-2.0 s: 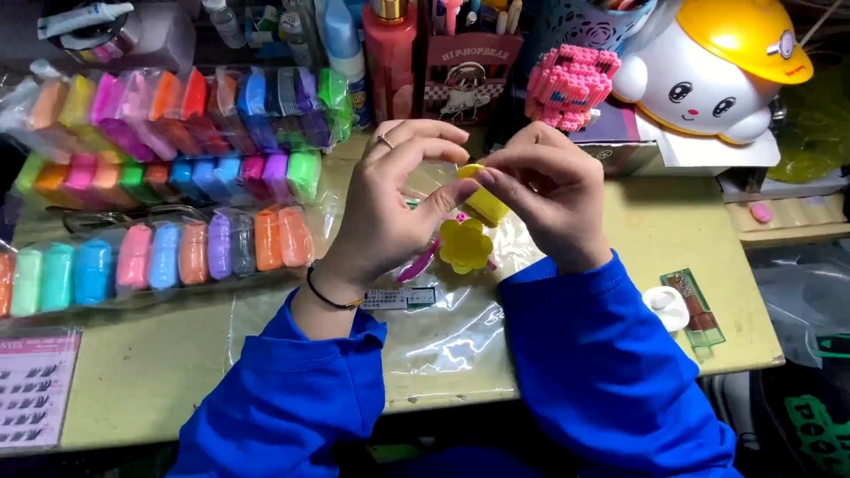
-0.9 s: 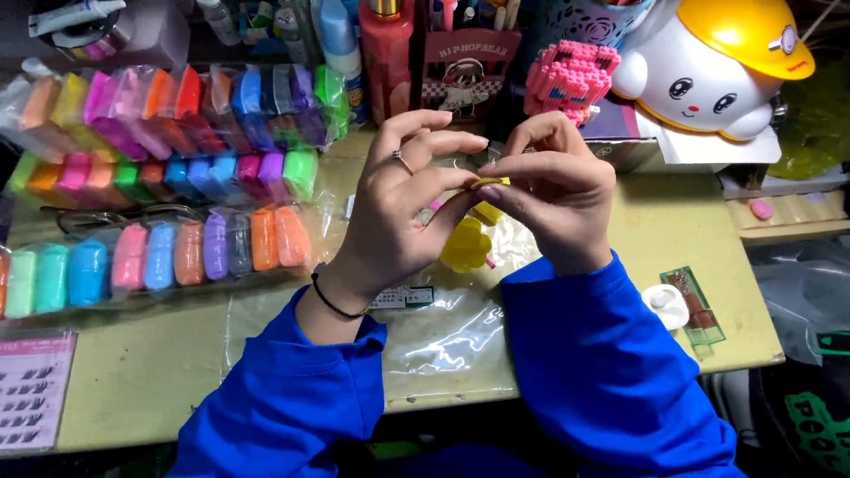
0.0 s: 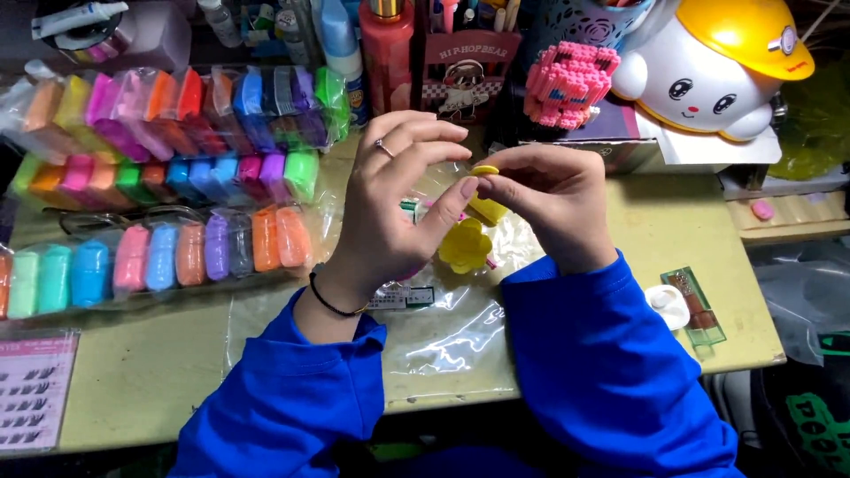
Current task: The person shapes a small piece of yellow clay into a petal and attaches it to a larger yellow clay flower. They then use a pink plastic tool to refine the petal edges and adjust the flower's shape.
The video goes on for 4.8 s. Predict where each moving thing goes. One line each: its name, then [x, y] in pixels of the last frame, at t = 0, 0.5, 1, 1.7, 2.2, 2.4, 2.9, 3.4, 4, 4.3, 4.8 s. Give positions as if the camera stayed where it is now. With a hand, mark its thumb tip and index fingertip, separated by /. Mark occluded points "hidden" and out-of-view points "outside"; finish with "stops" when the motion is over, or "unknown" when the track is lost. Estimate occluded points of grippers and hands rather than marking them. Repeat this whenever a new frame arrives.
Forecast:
small yellow clay petal: [485, 171] [476, 173] [470, 169] [472, 166] [473, 160] [479, 159] [479, 158] [476, 159] [476, 173] [473, 172] [466, 182]
left hand: [472, 179]/[467, 160] [468, 168]/[472, 163] [461, 161]/[465, 157] [477, 167]/[477, 163] [459, 161]/[467, 159] [481, 172]/[478, 160] [476, 174]/[477, 166] [471, 176]/[470, 170] [459, 181]/[467, 185] [465, 180]/[471, 181] [459, 189]/[465, 193]
right hand: [478, 185]/[483, 168] [469, 188]/[465, 183] [461, 181]/[459, 179] [463, 186]/[460, 179] [475, 159]/[477, 145] [489, 153]/[488, 145] [487, 155]/[486, 149] [475, 167]/[483, 157] [465, 180]/[473, 161] [467, 177]/[473, 162] [462, 188]/[467, 172]

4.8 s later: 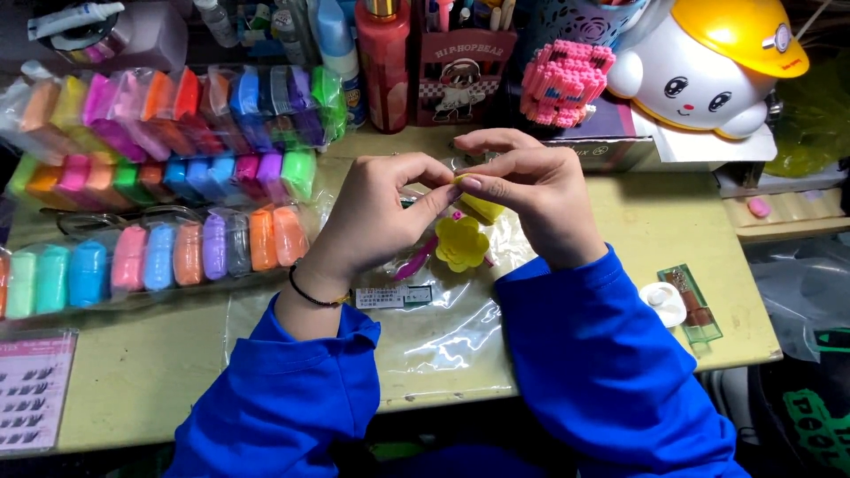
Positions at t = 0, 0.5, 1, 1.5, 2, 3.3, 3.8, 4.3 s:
small yellow clay petal: [462, 179] [458, 187] [458, 182] [454, 195] [453, 186] [477, 165] [469, 167] [465, 173]
left hand: [455, 187]/[462, 191] [445, 197]/[450, 198] [446, 192]/[452, 193] [444, 204]/[451, 204] [446, 194]/[451, 196] [475, 163]/[477, 164] [459, 164]/[460, 167] [459, 178]/[463, 180]
right hand: [458, 186]/[463, 170] [450, 201]/[455, 185] [456, 197]/[462, 181] [453, 204]/[458, 189] [458, 188]/[461, 181] [460, 183]/[466, 173] [459, 187]/[463, 178] [465, 176]/[464, 176]

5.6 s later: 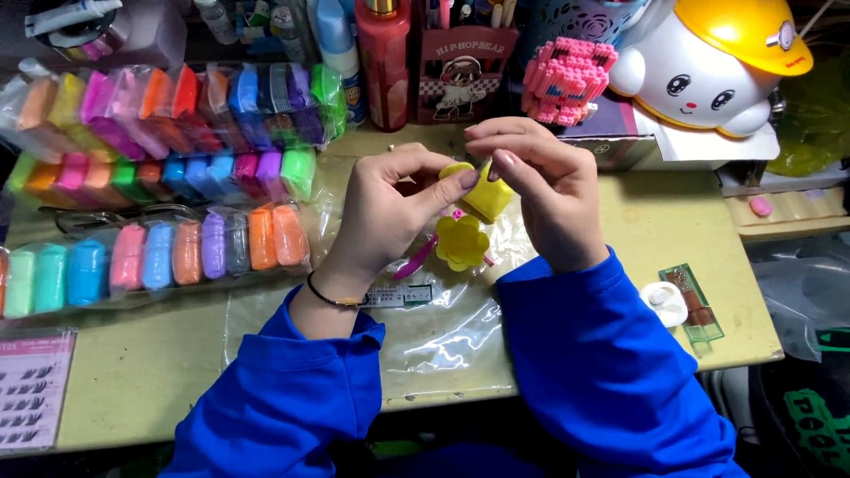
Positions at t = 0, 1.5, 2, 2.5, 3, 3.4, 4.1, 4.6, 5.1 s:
small yellow clay petal: [457, 173] [461, 204] [462, 206] [466, 179] [470, 172] [462, 167] [460, 178] [460, 169] [468, 174]
left hand: [476, 174]/[471, 171] [471, 212]/[468, 208] [474, 227]/[470, 221] [476, 184]/[476, 173] [472, 173]/[478, 168] [475, 173]/[474, 161] [475, 188]/[474, 178] [475, 177]/[477, 167] [481, 183]/[480, 162]
right hand: [494, 153]/[472, 143] [500, 214]/[458, 192] [501, 211]/[461, 191] [459, 211]/[460, 180] [463, 187]/[459, 186] [460, 186]/[456, 186] [523, 193]/[474, 162] [502, 178]/[491, 151] [465, 195]/[467, 191]

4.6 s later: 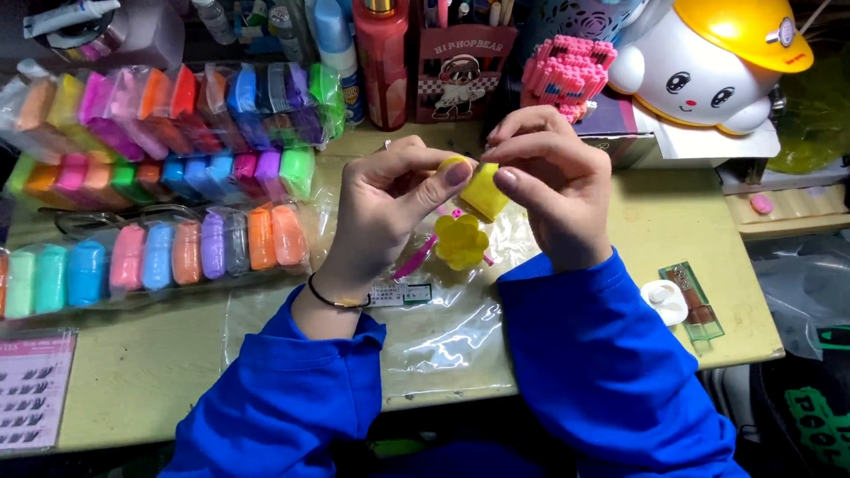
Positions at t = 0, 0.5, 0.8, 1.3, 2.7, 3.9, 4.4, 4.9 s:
small yellow clay petal: [456, 167] [464, 172] [470, 166] [467, 163] [432, 135] [430, 135] [436, 139] [445, 146]
left hand: [471, 175]/[473, 164] [477, 181]/[476, 160] [475, 180]/[476, 154] [463, 166]/[462, 163] [436, 140]/[439, 128] [429, 140]/[432, 129] [443, 143]/[443, 137] [455, 151]/[453, 141]
right hand: [498, 175]/[487, 149] [462, 193]/[464, 189] [468, 186]/[465, 178] [470, 169]/[468, 169] [458, 196]/[452, 134] [476, 202]/[455, 141] [472, 201]/[454, 136] [476, 198]/[459, 131]

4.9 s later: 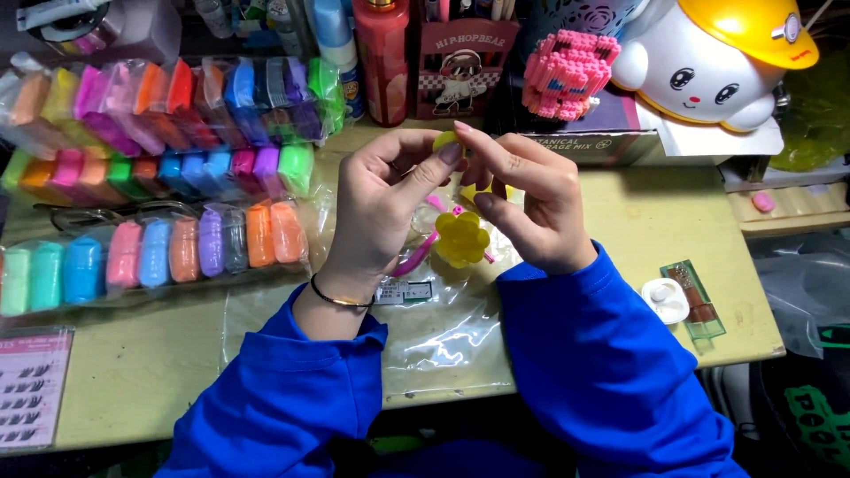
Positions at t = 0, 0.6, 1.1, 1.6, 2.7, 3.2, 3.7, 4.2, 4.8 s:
small yellow clay petal: [448, 143] [469, 161] [476, 163] [483, 164] [484, 167] [475, 153] [477, 152] [475, 156] [476, 166]
left hand: [458, 149]/[456, 138] [486, 170]/[474, 153] [482, 174]/[476, 166] [475, 183]/[473, 172] [467, 191]/[474, 182] [469, 170]/[467, 166] [471, 162]/[469, 156] [477, 172]/[473, 166] [476, 183]/[472, 173]
right hand: [479, 197]/[462, 128] [478, 153]/[476, 139] [478, 152]/[475, 144] [473, 162]/[479, 153] [468, 172]/[470, 163] [474, 163]/[474, 158] [475, 160]/[475, 155] [477, 155]/[483, 142] [474, 160]/[481, 144]

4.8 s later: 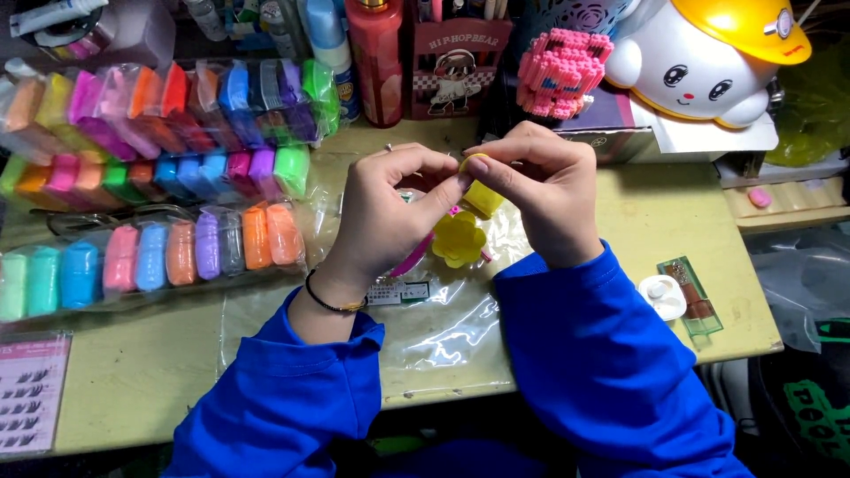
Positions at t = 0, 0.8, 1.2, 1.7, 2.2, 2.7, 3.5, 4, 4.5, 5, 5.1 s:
small yellow clay petal: [469, 165] [481, 168] [479, 164] [472, 154] [471, 157] [470, 164] [461, 147] [461, 152] [454, 203] [445, 225] [445, 225]
left hand: [469, 182]/[465, 172] [467, 186]/[470, 179] [465, 183]/[466, 176] [462, 169]/[460, 163] [462, 173]/[461, 167] [463, 183]/[464, 174] [457, 166]/[456, 161] [462, 161]/[457, 155] [421, 146]/[421, 168] stops
right hand: [467, 159]/[474, 143] [466, 168]/[473, 158] [460, 172]/[467, 154] [467, 159]/[473, 146] [469, 157]/[477, 147] [467, 161]/[477, 150] [467, 163]/[469, 149] [464, 163]/[471, 159] [453, 201]/[458, 201] [450, 220]/[459, 223] [451, 221]/[460, 224]

